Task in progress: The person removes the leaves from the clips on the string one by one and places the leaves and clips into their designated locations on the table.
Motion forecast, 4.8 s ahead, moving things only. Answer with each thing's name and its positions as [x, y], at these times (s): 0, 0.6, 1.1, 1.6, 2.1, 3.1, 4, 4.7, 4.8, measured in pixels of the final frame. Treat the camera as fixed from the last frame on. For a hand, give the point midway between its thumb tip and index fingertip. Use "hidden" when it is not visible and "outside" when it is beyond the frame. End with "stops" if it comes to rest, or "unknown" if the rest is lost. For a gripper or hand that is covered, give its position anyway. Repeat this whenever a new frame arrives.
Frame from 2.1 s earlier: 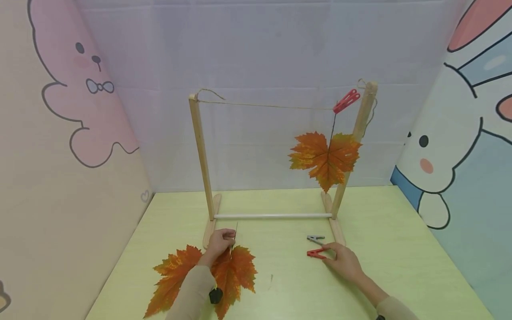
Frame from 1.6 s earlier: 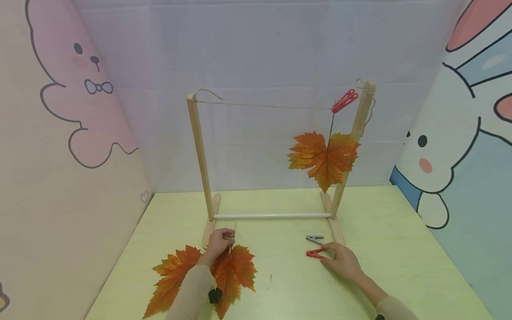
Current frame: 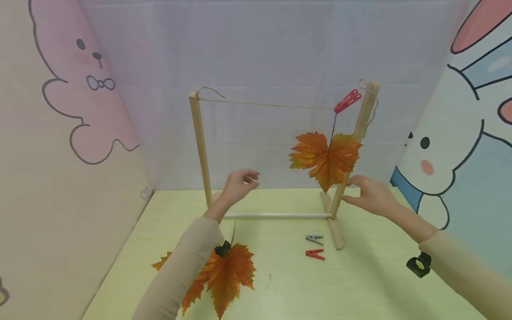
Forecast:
orange maple leaf: [327, 160] [327, 160] [327, 160] [327, 160] [327, 160] [326, 162] [323, 166] [317, 173] [314, 173]
left hand: [259, 178] [284, 157] [294, 147] [313, 142] [326, 134] [334, 132] [331, 135] [325, 141] [322, 141]
right hand: [342, 192] [343, 161] [357, 132] [359, 107] [351, 99] [351, 99] [353, 94] [359, 85] [359, 84]

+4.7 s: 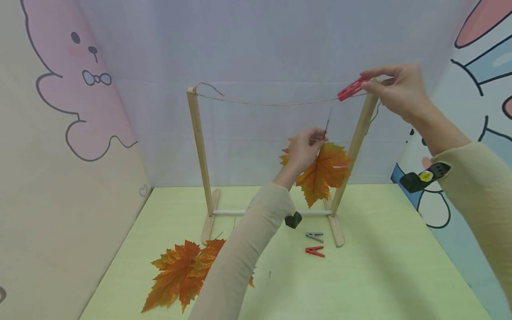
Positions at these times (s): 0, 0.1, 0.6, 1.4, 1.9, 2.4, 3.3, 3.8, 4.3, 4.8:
orange maple leaf: [317, 170] [314, 170] [300, 175] [275, 185] [262, 193] [254, 199] [255, 221] [255, 236] [251, 248] [254, 256]
red clothespin: [352, 89] [351, 88] [347, 86] [345, 101] [338, 114] [330, 144] [327, 190] [328, 203] [330, 214] [329, 220]
left hand: [325, 137] [323, 138] [308, 143] [281, 154] [268, 161] [258, 168] [256, 188] [257, 203] [252, 212] [253, 220]
right hand: [361, 80] [361, 79] [355, 80] [351, 95] [346, 113] [338, 144] [333, 190] [333, 202] [334, 214] [334, 219]

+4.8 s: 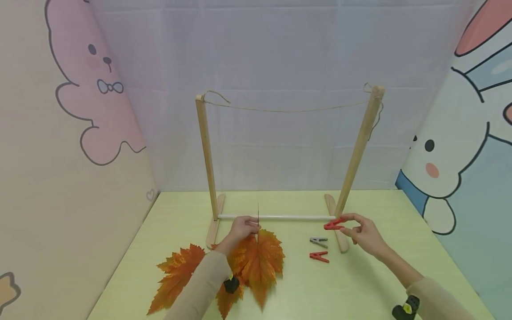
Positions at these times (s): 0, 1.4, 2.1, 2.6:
orange maple leaf: [258, 260] [259, 275] stops
red clothespin: [333, 225] [339, 251] [332, 266] [329, 268]
left hand: [258, 225] [258, 240] stops
right hand: [338, 224] [343, 249] [336, 264] [334, 268]

